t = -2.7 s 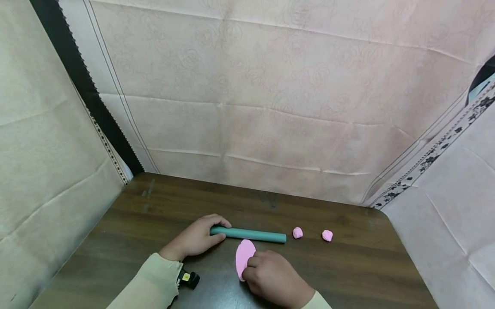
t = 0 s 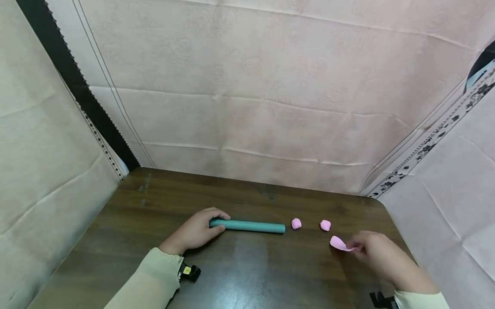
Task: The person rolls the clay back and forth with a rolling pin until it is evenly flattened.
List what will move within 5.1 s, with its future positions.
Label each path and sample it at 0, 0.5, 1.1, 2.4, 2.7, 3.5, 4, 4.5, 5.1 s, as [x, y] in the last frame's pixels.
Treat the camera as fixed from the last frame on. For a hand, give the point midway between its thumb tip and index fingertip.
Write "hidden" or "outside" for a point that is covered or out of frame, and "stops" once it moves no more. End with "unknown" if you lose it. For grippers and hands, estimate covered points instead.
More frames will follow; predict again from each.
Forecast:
flat pink clay oval: [342, 245] [339, 255] stops
pink clay piece: [326, 225] [326, 225] [326, 225] [275, 225] [256, 236] [250, 239] stops
right hand: [348, 253] [343, 265] [320, 224] [273, 226] [253, 238] [245, 242] [247, 244] [254, 235] [259, 228]

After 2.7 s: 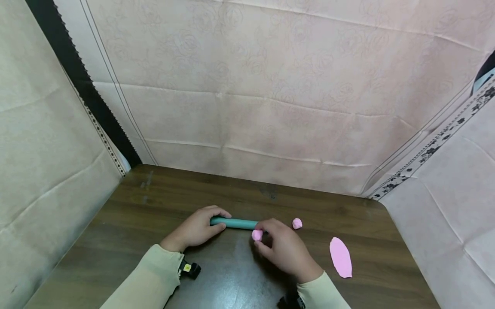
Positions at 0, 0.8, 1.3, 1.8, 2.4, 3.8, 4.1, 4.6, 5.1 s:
teal rolling pin: [248, 224] [248, 224] [248, 224] [248, 224] [249, 226] [246, 236] [246, 233] [248, 229] [248, 224]
left hand: [227, 221] [228, 221] [227, 221] [228, 221] [233, 224] [241, 232] [243, 227] unknown
right hand: [253, 237] [246, 241] [247, 243] [255, 234] [260, 228] [254, 231] [253, 228] [252, 217] [253, 207]

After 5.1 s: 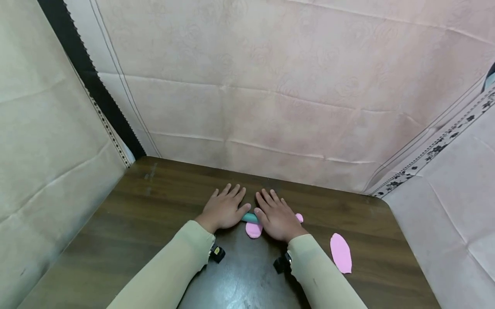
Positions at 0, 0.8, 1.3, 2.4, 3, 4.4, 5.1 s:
teal rolling pin: [249, 218] [251, 214] [250, 216] [249, 226] [247, 236] [249, 254] [249, 244]
left hand: [246, 197] [247, 191] [246, 194] [246, 211] [243, 230] unknown

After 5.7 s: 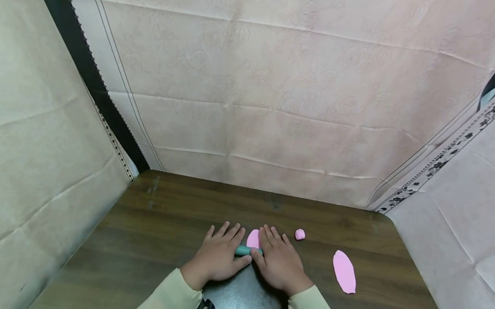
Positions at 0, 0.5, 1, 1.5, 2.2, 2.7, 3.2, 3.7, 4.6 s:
teal rolling pin: [248, 251] [243, 241] [246, 242] [243, 247] [249, 261] [250, 272] [251, 278] [249, 259] [253, 239]
left hand: [247, 243] [249, 227] [249, 226] [248, 235] [246, 257] [242, 283] [242, 290] [247, 249] [248, 206]
right hand: [254, 239] [255, 225] [255, 225] unknown

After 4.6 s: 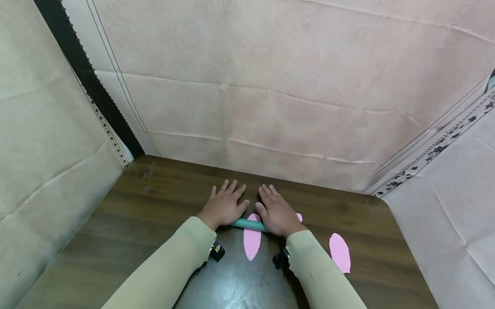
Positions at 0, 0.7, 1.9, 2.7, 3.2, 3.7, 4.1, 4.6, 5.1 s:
teal rolling pin: [251, 225] [251, 219] [248, 239] [247, 248] [248, 258] [248, 263] [249, 264] [248, 257] [249, 244]
left hand: [245, 193] [244, 184] [244, 217] [243, 241] [242, 258] [242, 267] [241, 269] [242, 254] [245, 227]
right hand: [256, 196] [257, 189] [252, 215] [249, 233] [249, 249] [248, 258] [248, 259] [250, 245] [252, 222]

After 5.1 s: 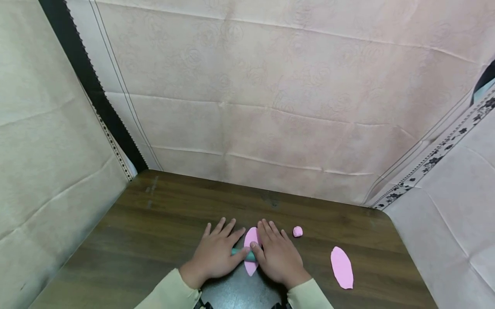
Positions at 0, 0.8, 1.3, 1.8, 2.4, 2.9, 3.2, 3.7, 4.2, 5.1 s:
teal rolling pin: [250, 256] [252, 238] [252, 235] [252, 238] [250, 250] [250, 257] [249, 261] [248, 267] [249, 270] [249, 258]
left hand: [246, 238] [240, 201] unknown
right hand: [253, 233] [258, 205] [259, 201] [257, 207] [257, 220] [254, 233] [253, 241] [252, 249] [253, 260] [256, 239]

